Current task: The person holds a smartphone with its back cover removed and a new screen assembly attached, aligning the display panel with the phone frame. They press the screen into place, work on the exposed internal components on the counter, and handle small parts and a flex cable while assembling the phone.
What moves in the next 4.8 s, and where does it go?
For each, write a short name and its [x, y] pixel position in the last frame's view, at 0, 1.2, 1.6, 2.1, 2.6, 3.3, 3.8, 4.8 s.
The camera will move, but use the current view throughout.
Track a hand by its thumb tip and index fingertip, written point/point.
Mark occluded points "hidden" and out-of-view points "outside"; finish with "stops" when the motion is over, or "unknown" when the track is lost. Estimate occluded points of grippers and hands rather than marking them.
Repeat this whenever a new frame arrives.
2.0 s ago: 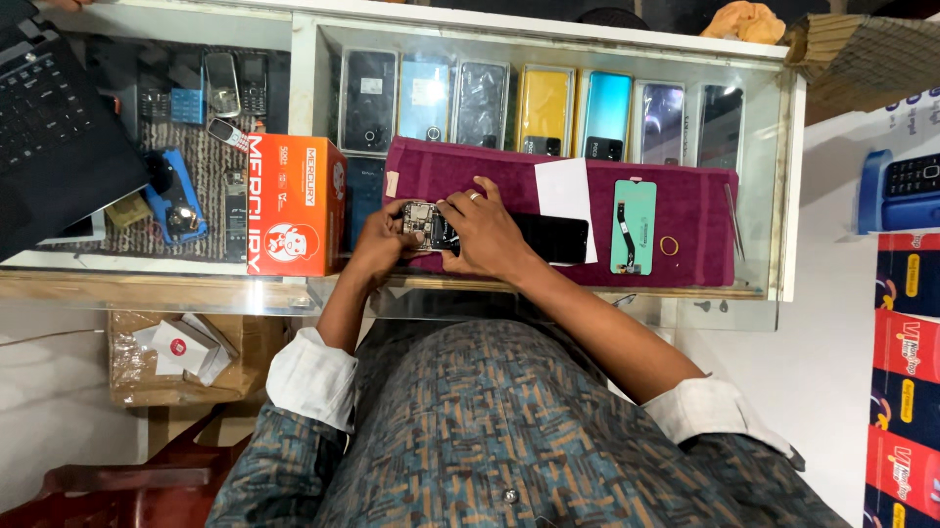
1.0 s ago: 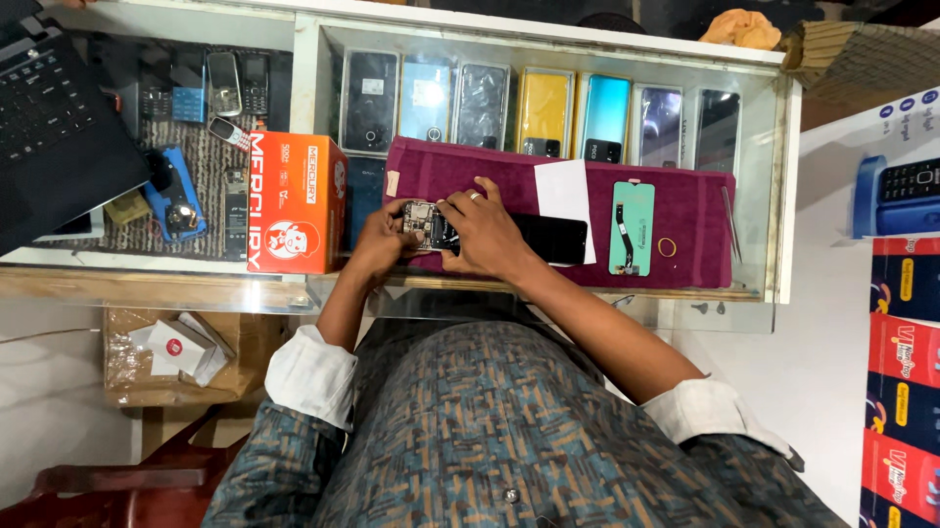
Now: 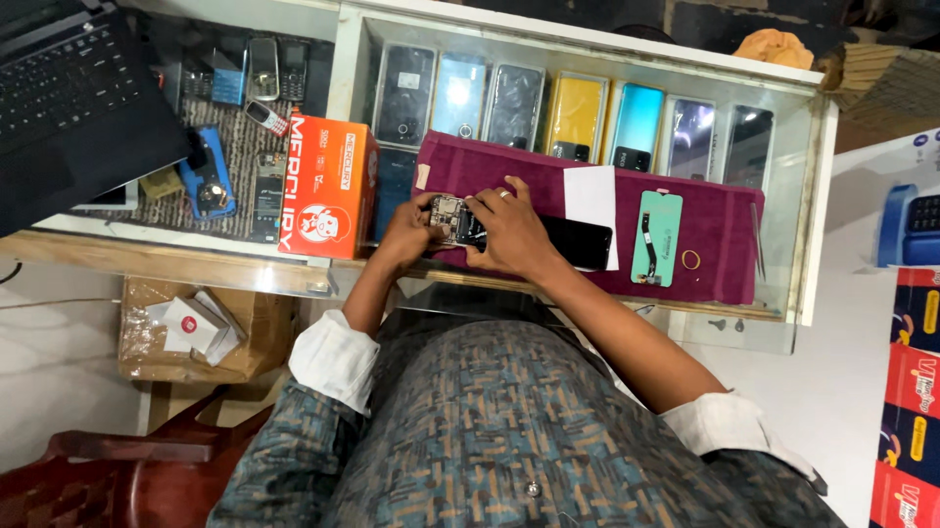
yellow-backed display panel: [566, 242] [566, 242] [564, 236] [564, 241] [560, 241] [558, 239] [552, 239] [545, 234]
left hand: [449, 230]/[452, 198] [450, 227]/[454, 195] [454, 228]/[457, 192] [442, 231]/[446, 199] [441, 232]/[444, 202] [448, 227]/[447, 196] [449, 218]/[440, 189] [490, 226]/[488, 222]
right hand: [469, 250]/[469, 199] [472, 250]/[470, 197] [513, 241]/[524, 195] [634, 228]/[617, 176] [552, 270]/[566, 216] [550, 272]/[551, 219] [548, 272]/[546, 220] [541, 266]/[539, 214]

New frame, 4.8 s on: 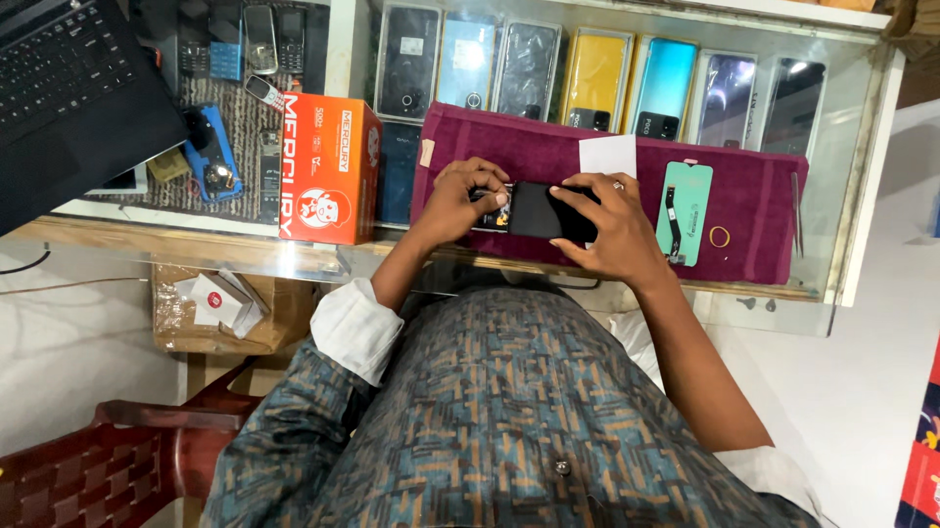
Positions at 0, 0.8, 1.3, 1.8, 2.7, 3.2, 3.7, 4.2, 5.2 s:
opened smartphone body with exposed battery: [473, 204] [470, 206] [471, 207] [471, 206] [471, 202] [474, 204] [491, 205] stops
yellow-backed display panel: [560, 213] [556, 214] [558, 217] [557, 216] [556, 214] [565, 213] [586, 221] stops
left hand: [503, 203]/[501, 199] [501, 225]/[504, 209] [498, 235]/[508, 211] [499, 230]/[506, 211] [495, 210]/[497, 211] [495, 206]/[502, 195] [459, 208]/[460, 190] [526, 218]/[520, 211] [490, 224]/[494, 208]
right hand: [555, 246]/[553, 191] [554, 248]/[552, 194] [552, 252]/[552, 196] [553, 250]/[551, 193] [549, 251]/[549, 194] [560, 247]/[560, 192] [581, 248]/[582, 200] stops

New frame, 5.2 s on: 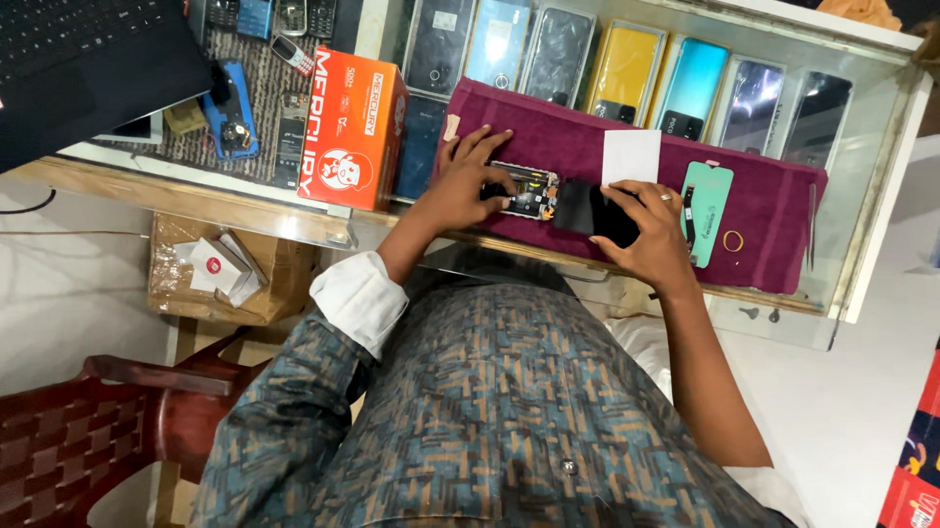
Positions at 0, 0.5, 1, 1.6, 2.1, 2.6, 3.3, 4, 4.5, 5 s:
left hand: [504, 210]/[510, 194] [503, 204]/[495, 199] [465, 178]/[465, 164] [475, 188]/[461, 150] [480, 188]/[466, 150] [479, 192]/[466, 153] [484, 191]/[468, 153] [480, 188]/[467, 149] [475, 183]/[464, 146] [478, 180]/[464, 142]
right hand: [593, 240]/[604, 190] [589, 242]/[599, 193] [590, 242]/[599, 193] [490, 207]/[491, 196] [487, 200]/[492, 194] [487, 212]/[489, 187] [509, 175]/[514, 171] [497, 170]/[506, 169] [485, 172]/[501, 160] [487, 167]/[499, 159]

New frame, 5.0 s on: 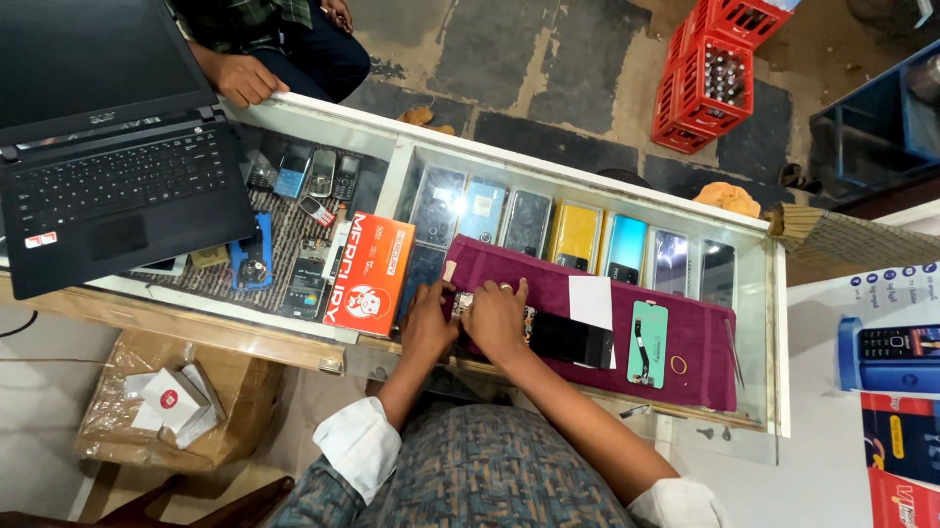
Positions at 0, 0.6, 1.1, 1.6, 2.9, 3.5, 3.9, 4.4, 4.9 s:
yellow-backed display panel: [573, 340] [572, 341] [589, 341] [602, 337] [536, 366] [464, 242] [462, 244] [483, 247] [483, 247]
green-backed display panel: [648, 345] [648, 345] [648, 345] [648, 345] [648, 345] [644, 342] [642, 338] [623, 327] [567, 334]
left hand: [460, 321]/[450, 289] [453, 324]/[442, 293] [444, 303]/[436, 283] [528, 252]/[542, 248] [515, 318]/[520, 321] [428, 237]/[428, 236] [430, 243]/[419, 237] [503, 284]/[509, 277] [519, 316]/[530, 316]
right hand: [469, 310]/[479, 303] [534, 369]/[539, 314] [547, 359]/[557, 311] [632, 332]/[599, 285] [543, 355]/[528, 354] [626, 353]/[649, 342] [615, 355]/[666, 337] [601, 359]/[661, 309] [567, 374]/[645, 312]

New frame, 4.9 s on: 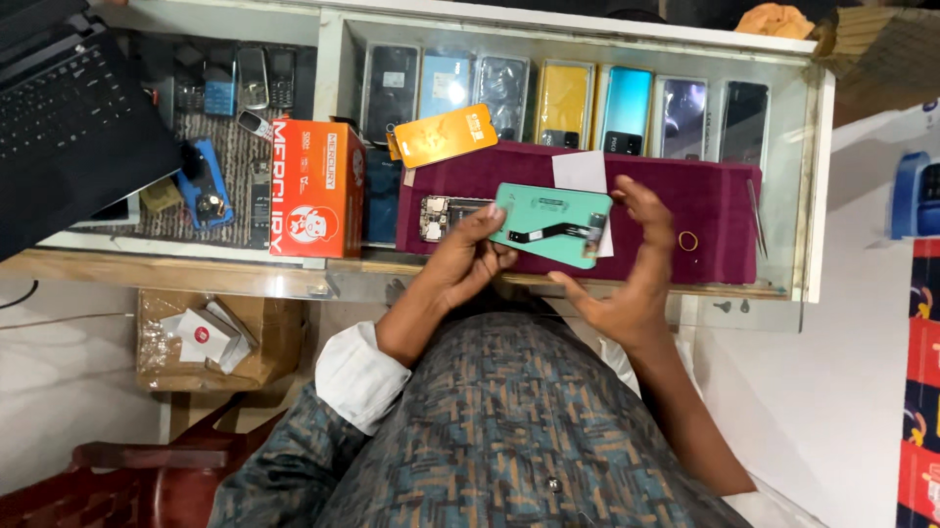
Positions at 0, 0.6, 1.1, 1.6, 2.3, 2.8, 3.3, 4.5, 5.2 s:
green-backed display panel: [551, 224] [555, 234] [521, 254] [529, 252] [537, 239] [536, 234] [535, 236] [528, 238] [527, 238]
left hand: [500, 210]/[513, 208] [536, 234]/[566, 242] [507, 243]/[549, 262] [500, 253]/[507, 249] [472, 229]/[466, 219] [467, 229]/[462, 219] [443, 223]/[451, 218] [454, 229]/[434, 191] [453, 230]/[435, 194]
right hand: [550, 270]/[633, 187] [532, 274]/[569, 194] [537, 296]/[530, 212] [546, 287]/[538, 210] [556, 265]/[548, 212] [552, 260]/[546, 208] [464, 245]/[465, 230] [479, 242]/[468, 231] [474, 240]/[462, 230]

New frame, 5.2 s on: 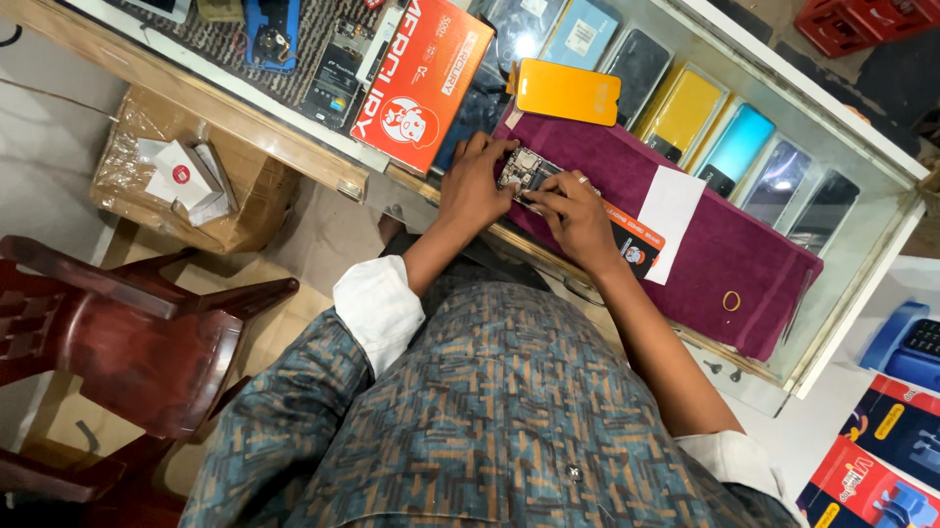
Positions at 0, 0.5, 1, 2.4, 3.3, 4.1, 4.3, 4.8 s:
right hand: [532, 209]/[527, 194] [533, 208]/[534, 182] [538, 211]/[538, 197] [585, 256]/[614, 194] [530, 216]/[539, 196] [530, 210]/[526, 197] stops

